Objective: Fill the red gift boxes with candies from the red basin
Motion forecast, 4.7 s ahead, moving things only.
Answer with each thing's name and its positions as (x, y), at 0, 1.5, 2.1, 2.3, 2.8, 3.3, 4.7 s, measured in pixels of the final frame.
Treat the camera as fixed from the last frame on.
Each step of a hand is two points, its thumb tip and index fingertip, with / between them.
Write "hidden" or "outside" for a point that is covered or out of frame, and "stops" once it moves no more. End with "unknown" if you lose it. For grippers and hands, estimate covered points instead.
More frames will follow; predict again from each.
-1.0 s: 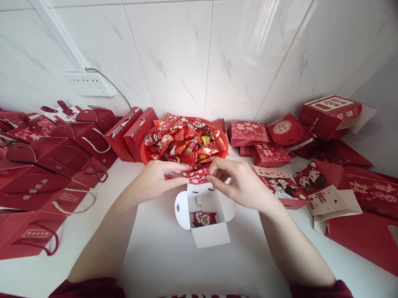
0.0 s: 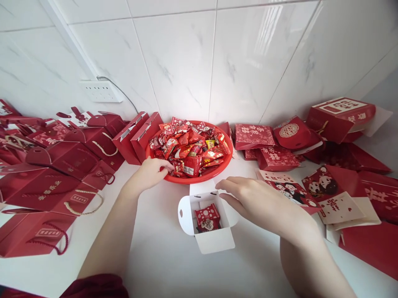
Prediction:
red gift box with white interior and cord handle: (208, 217) (208, 217) (208, 214) (216, 226) (221, 224) (225, 224) (191, 229)
left hand: (169, 168)/(177, 169) (189, 180)/(206, 176) (190, 213)/(198, 194) (194, 222)/(199, 205) (201, 240)/(210, 229) (206, 245)/(219, 244) (182, 231)/(200, 213)
right hand: (228, 193)/(226, 199) (233, 189)/(226, 188) (249, 246)/(240, 249) (250, 247)/(239, 247) (235, 270)/(230, 224) (239, 226)/(240, 209) (226, 262)/(214, 254)

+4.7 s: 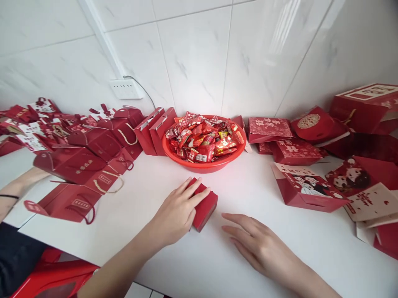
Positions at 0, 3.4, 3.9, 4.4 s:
red gift box with white interior and cord handle: (202, 206) (46, 199) (56, 199) (112, 198)
left hand: (194, 205)/(211, 191) (47, 182)/(15, 175) (54, 182)/(28, 179) (184, 201)/(197, 179)
right hand: (237, 239)/(224, 231) (247, 233)/(237, 231) (244, 230)/(237, 233) (241, 224)/(238, 229)

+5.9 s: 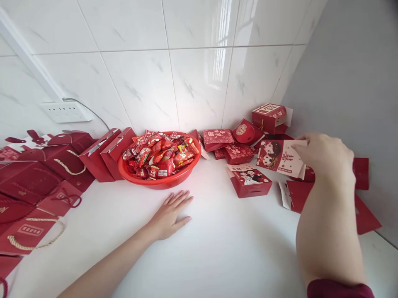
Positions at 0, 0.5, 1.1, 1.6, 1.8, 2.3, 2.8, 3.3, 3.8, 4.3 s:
red and cream gift box with cartoon couple: (280, 157) (211, 212) (204, 216) (196, 216) (196, 214) (196, 218) (200, 226) (202, 229) (203, 226) (192, 215)
left hand: (189, 218)/(194, 198) (189, 228)/(183, 198) (188, 227)/(178, 203) (183, 200)/(188, 196) (182, 197)/(187, 188) (179, 205)/(188, 200) (177, 206)/(182, 209) (183, 218)/(187, 212) (182, 216)/(184, 221) (182, 208)/(189, 197)
right hand: (292, 144)/(293, 144) (206, 191)/(197, 183) (200, 194)/(198, 195) (193, 199)/(192, 204) (198, 194)/(187, 187) (204, 195)/(196, 202) (209, 206)/(203, 210) (209, 207)/(200, 213) (209, 231)/(199, 201) (192, 217)/(185, 190)

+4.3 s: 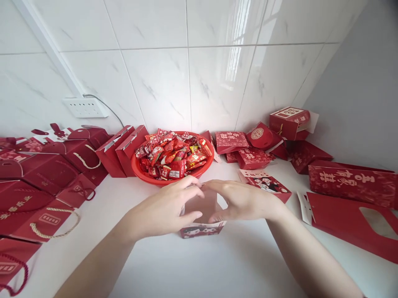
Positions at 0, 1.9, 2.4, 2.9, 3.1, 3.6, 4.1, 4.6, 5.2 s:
red and cream gift box with cartoon couple: (203, 218) (201, 213) (195, 210) stops
left hand: (198, 212)/(205, 201) (195, 201)/(210, 195) (142, 149)/(146, 147) (154, 166)/(152, 156) (155, 162)/(156, 155) (165, 173)/(164, 166) (164, 168)/(161, 166) (188, 168)/(175, 162) (183, 169)/(182, 178)

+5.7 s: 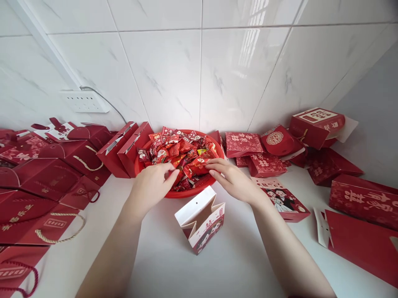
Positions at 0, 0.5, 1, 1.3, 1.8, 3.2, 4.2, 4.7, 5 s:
large orange-red snack packet: (176, 175) (201, 164) (200, 163) (201, 164) (200, 166) (197, 171) (162, 155) (154, 163) (148, 168)
left hand: (178, 172)/(174, 178) (197, 173)/(200, 167) (197, 175)/(200, 167) (199, 176)/(203, 167) (202, 182)/(204, 171) (195, 172)/(191, 179) (159, 155)/(159, 158) (167, 166)/(167, 165) (175, 184)/(176, 182)
right hand: (212, 170)/(203, 169) (218, 163)/(211, 148) (203, 177)/(200, 177) (203, 178)/(201, 174) (203, 178)/(202, 178) (205, 174)/(204, 169) (218, 161)/(215, 161) (206, 171)/(209, 179) (204, 174)/(206, 182)

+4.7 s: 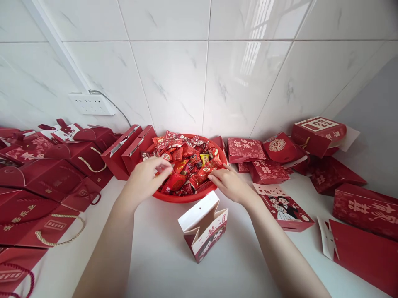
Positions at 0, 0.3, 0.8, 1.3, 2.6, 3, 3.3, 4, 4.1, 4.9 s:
left hand: (171, 170)/(171, 168) (178, 188)/(180, 186) (194, 187)/(192, 183) (198, 185)/(195, 186) (195, 172)/(185, 181) (198, 173)/(196, 178) (198, 175)/(200, 177) (138, 160)/(137, 158) (142, 160)/(140, 162) (150, 163)/(146, 166)
right hand: (210, 175)/(212, 184) (208, 179)/(210, 187) (209, 175)/(209, 181) (207, 178)/(209, 185) (204, 182)/(206, 190) (204, 181)/(204, 186) (204, 181)/(201, 184) (218, 171)/(212, 164) (221, 169)/(216, 166) (225, 170)/(218, 167)

